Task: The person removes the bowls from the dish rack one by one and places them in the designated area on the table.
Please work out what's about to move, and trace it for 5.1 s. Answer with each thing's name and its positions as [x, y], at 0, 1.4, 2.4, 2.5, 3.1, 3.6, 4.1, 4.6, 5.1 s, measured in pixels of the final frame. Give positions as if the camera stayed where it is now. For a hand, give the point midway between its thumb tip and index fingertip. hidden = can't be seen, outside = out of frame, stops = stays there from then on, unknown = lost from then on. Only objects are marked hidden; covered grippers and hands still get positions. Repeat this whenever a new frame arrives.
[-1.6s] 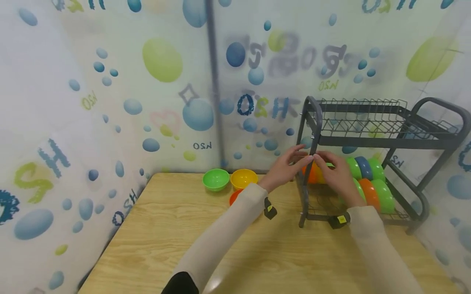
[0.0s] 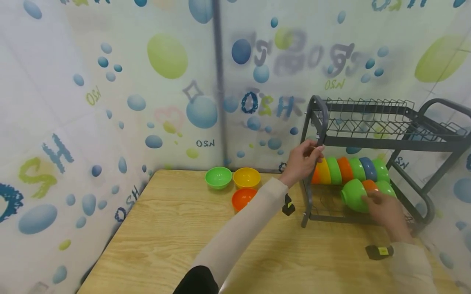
green plastic bowl: [355, 195] [343, 193] [328, 193] [326, 193] [311, 193] [304, 197] [295, 197] [279, 187] [253, 180]
left hand: [320, 149] [320, 149] [314, 151] [310, 154] [304, 183] [296, 209] [288, 212] [272, 204] [251, 195]
right hand: [362, 194] [355, 191] [337, 195] [336, 195] [323, 202] [315, 205] [305, 207] [301, 191] [315, 167]

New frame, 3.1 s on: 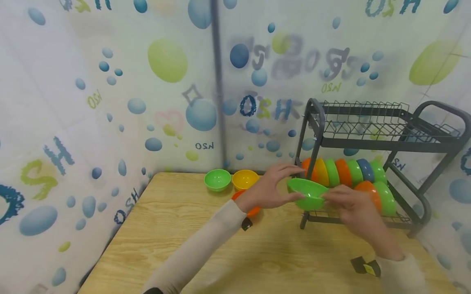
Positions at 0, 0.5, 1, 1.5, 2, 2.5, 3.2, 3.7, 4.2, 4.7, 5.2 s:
green plastic bowl: [308, 194] [301, 197] [292, 197] [277, 188] [252, 181] [233, 180] [219, 173] [218, 172] [218, 175] stops
left hand: [301, 183] [294, 209] [286, 213] [270, 205] [250, 197] [232, 194] [219, 185] [219, 183] [221, 185] [221, 187] [226, 183]
right hand: [320, 202] [312, 205] [303, 208] [298, 192] [312, 168] [314, 153] [310, 153] stops

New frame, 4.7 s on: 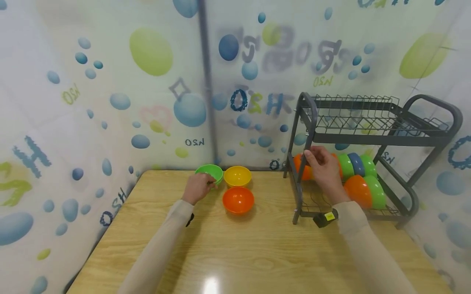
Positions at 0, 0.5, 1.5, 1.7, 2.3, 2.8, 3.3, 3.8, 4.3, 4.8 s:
left hand: [213, 185] [217, 180] [255, 161] [265, 158] [294, 146] [306, 145] stops
right hand: [302, 151] [302, 151] [302, 150] [303, 151] [308, 157] [330, 168] [354, 173] [362, 187] [365, 188] [368, 187]

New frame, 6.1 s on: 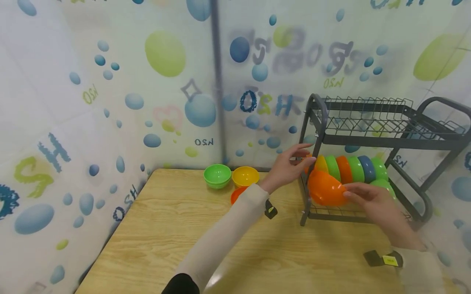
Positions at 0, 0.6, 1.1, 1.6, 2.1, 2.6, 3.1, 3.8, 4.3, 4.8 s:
orange plastic bowl: [326, 189] [307, 193] [298, 194] [288, 188] [272, 183] [255, 184] [248, 193] [248, 196] [249, 197] [244, 195]
left hand: [309, 152] [303, 185] [291, 208] [282, 205] [267, 199] [252, 200] [246, 207] [247, 211] [247, 211] [266, 200]
right hand: [336, 191] [317, 200] [307, 204] [296, 200] [308, 172] [316, 156] [313, 152] stops

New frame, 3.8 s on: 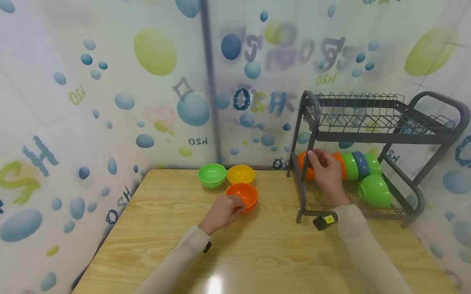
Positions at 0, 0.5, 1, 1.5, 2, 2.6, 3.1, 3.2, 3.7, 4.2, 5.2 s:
left hand: [242, 210] [243, 210] [261, 198] [280, 178] [296, 159] [310, 147] stops
right hand: [306, 151] [306, 151] [305, 152] [305, 152] [313, 159] [349, 166] [377, 173] [380, 176] [383, 187] [384, 186] unknown

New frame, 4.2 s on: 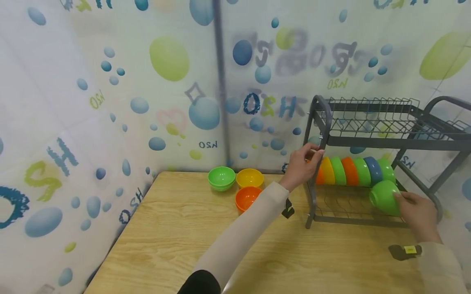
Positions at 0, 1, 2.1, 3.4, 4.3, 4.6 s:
green plastic bowl: [385, 198] hidden [332, 200] [296, 197] [259, 173] [248, 168]
left hand: [319, 151] [319, 151] [309, 170] [287, 211] [254, 185] [244, 180]

